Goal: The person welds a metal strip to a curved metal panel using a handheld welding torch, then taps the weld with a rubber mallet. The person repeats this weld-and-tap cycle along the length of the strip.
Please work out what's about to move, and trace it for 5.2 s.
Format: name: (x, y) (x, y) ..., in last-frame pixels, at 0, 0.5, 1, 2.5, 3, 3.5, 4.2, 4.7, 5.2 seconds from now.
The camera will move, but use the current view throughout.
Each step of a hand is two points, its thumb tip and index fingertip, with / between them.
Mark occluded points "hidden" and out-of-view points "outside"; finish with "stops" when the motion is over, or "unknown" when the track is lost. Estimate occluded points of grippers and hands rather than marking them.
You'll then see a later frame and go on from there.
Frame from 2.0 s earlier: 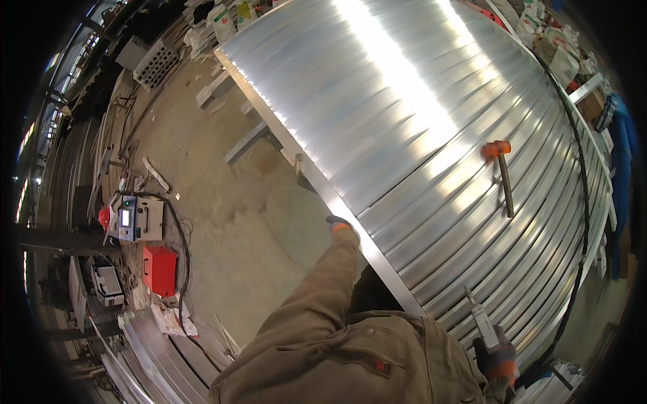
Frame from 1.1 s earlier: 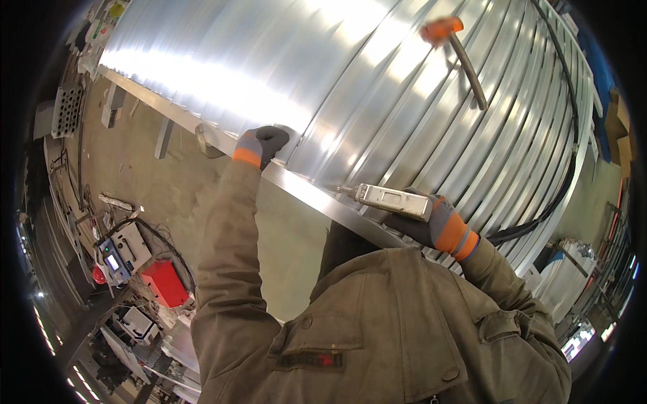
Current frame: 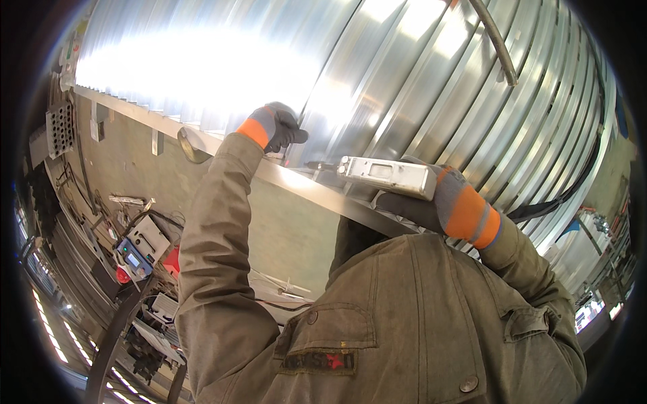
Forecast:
silver handheld welding torch: (386, 176) (417, 119) (416, 98) (409, 99) stops
orange rubber mallet: (488, 22) (488, 22) (488, 22) (330, 170) (331, 165) (319, 181) (355, 164) (371, 190) (455, 131)
left hand: (307, 139)/(287, 139) (314, 137)/(301, 129) (317, 133)/(305, 128) (300, 119)/(295, 124) (298, 129)/(289, 129) (306, 126)/(291, 130) (303, 122)/(291, 122) (331, 142)/(317, 140) (329, 145)/(315, 142)
right hand: (389, 205)/(388, 172) (429, 153)/(439, 121) (441, 118)/(448, 97) (357, 208)/(358, 193) (355, 202)/(355, 189) (346, 210)/(348, 199) (380, 204)/(377, 186) (392, 228)/(385, 203) (447, 168)/(460, 144)

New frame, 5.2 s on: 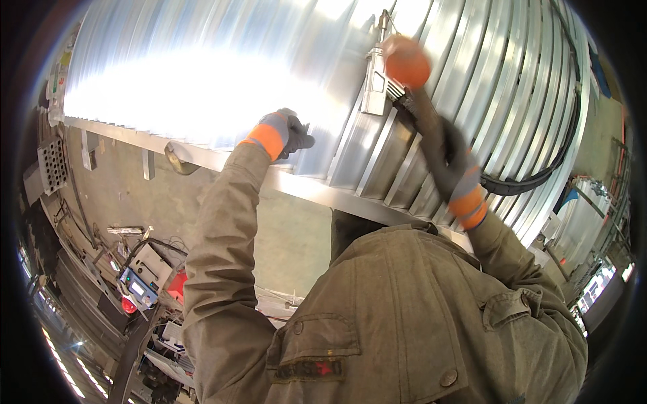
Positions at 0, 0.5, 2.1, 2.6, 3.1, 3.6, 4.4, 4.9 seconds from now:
silver handheld welding torch: (375, 83) (375, 83) (325, 149) (323, 149) (321, 148) (325, 145) (330, 144) (332, 146)
orange rubber mallet: (421, 98) (478, 47) (461, 50) stops
left hand: (310, 142)/(296, 142) (291, 124)/(280, 131) (283, 126)/(268, 135) (284, 125)/(269, 135) (283, 125)/(270, 135) (284, 127)/(272, 130) (282, 126)/(269, 137) (280, 126)/(268, 136)
right hand: (424, 142)/(434, 117) (474, 72)/(487, 61) (342, 172)/(338, 155) (342, 172)/(336, 156) (340, 170)/(334, 154) (342, 168)/(339, 156) (348, 167)/(350, 156) (350, 168)/(354, 158)

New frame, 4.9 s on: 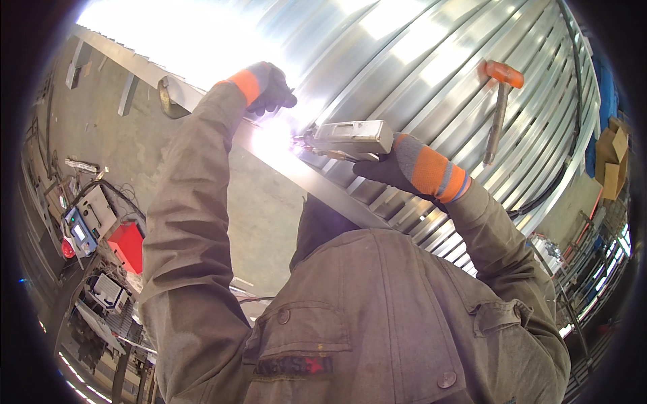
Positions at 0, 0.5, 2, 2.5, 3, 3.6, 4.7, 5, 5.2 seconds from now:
silver handheld welding torch: (350, 138) (348, 135) (343, 123) (343, 125) (343, 124) (347, 125) (349, 126) (344, 122) (345, 121)
right hand: (358, 166)/(360, 157) (359, 164)/(371, 160) (353, 153)/(352, 140) (353, 154)/(351, 141) (352, 153)/(347, 138) (354, 155)/(350, 138) (358, 156)/(355, 139) (356, 153)/(354, 138) (354, 154)/(350, 137)

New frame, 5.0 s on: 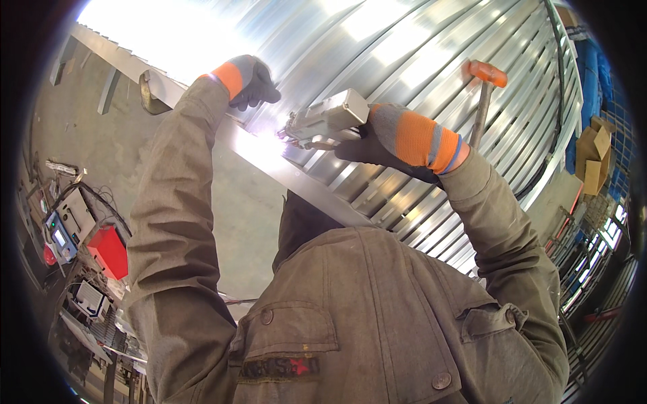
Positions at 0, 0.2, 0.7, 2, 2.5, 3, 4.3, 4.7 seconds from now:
silver handheld welding torch: (329, 118) (330, 117) (399, 190) (358, 161) (348, 166) (353, 164) stops
left hand: (278, 96)/(262, 95) (277, 97)/(264, 97) (302, 121)/(283, 118) (297, 124)/(279, 125) stops
right hand: (340, 149)/(338, 135) (340, 149)/(334, 133) (395, 215)/(395, 185) (361, 184)/(357, 167) (369, 187)/(365, 172) (361, 192)/(352, 175) (369, 189)/(358, 173) (361, 188)/(356, 178)

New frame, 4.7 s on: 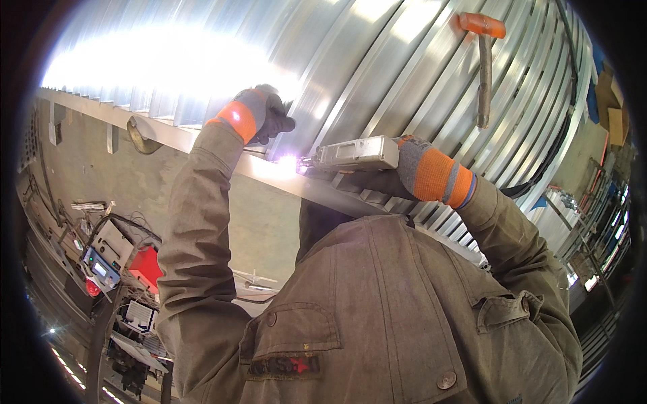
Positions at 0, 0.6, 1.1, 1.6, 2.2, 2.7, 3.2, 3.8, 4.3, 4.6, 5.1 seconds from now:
silver handheld welding torch: (356, 155) (349, 154) (406, 178) (393, 178) (385, 176) (382, 176) (382, 176) (385, 177) (387, 176) (390, 176) (394, 179)
left hand: (290, 121)/(273, 128) (292, 122)/(272, 126) (318, 140)/(298, 143) (321, 140)/(302, 145) (319, 139)/(301, 144) (318, 139)/(301, 142) (317, 139)/(301, 144) (316, 139)/(302, 143) (318, 139)/(301, 140) (315, 141)/(299, 142) (319, 138)/(304, 142)
right hand: (362, 180)/(358, 168) (361, 184)/(351, 171) (408, 201)/(401, 180) (401, 202)/(393, 182) (396, 199)/(386, 182) (396, 199)/(387, 180) (400, 197)/(391, 179) (404, 194)/(397, 180) (404, 193)/(398, 179) (402, 196)/(395, 182) (398, 205)/(389, 190)

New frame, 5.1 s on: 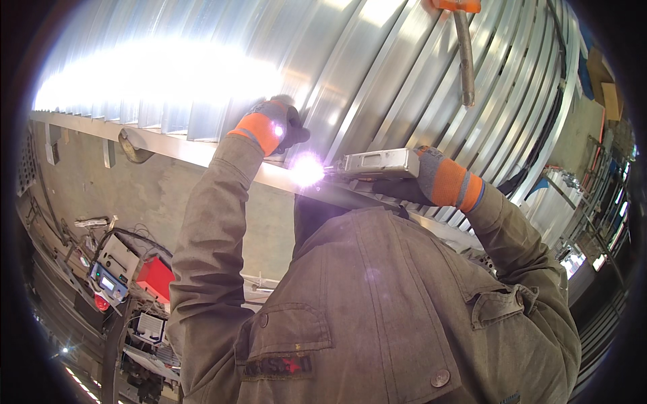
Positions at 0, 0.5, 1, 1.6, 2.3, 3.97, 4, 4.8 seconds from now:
silver handheld welding torch: (379, 165) (373, 164) (423, 192) (409, 188) (399, 182) (402, 182) stops
left hand: (303, 132)/(289, 138) (305, 131)/(289, 139) (325, 131)/(310, 139) (336, 142)/(318, 146) (336, 140)/(319, 144) (337, 136)/(318, 142) (337, 136)/(318, 142) (335, 127)/(321, 137)
right hand: (384, 191)/(375, 176) (400, 183)/(396, 175) (420, 217)/(414, 193) (413, 212)/(404, 192) (402, 206)/(393, 188) (408, 206)/(398, 189) (408, 206)/(399, 189) (409, 208)/(405, 192)

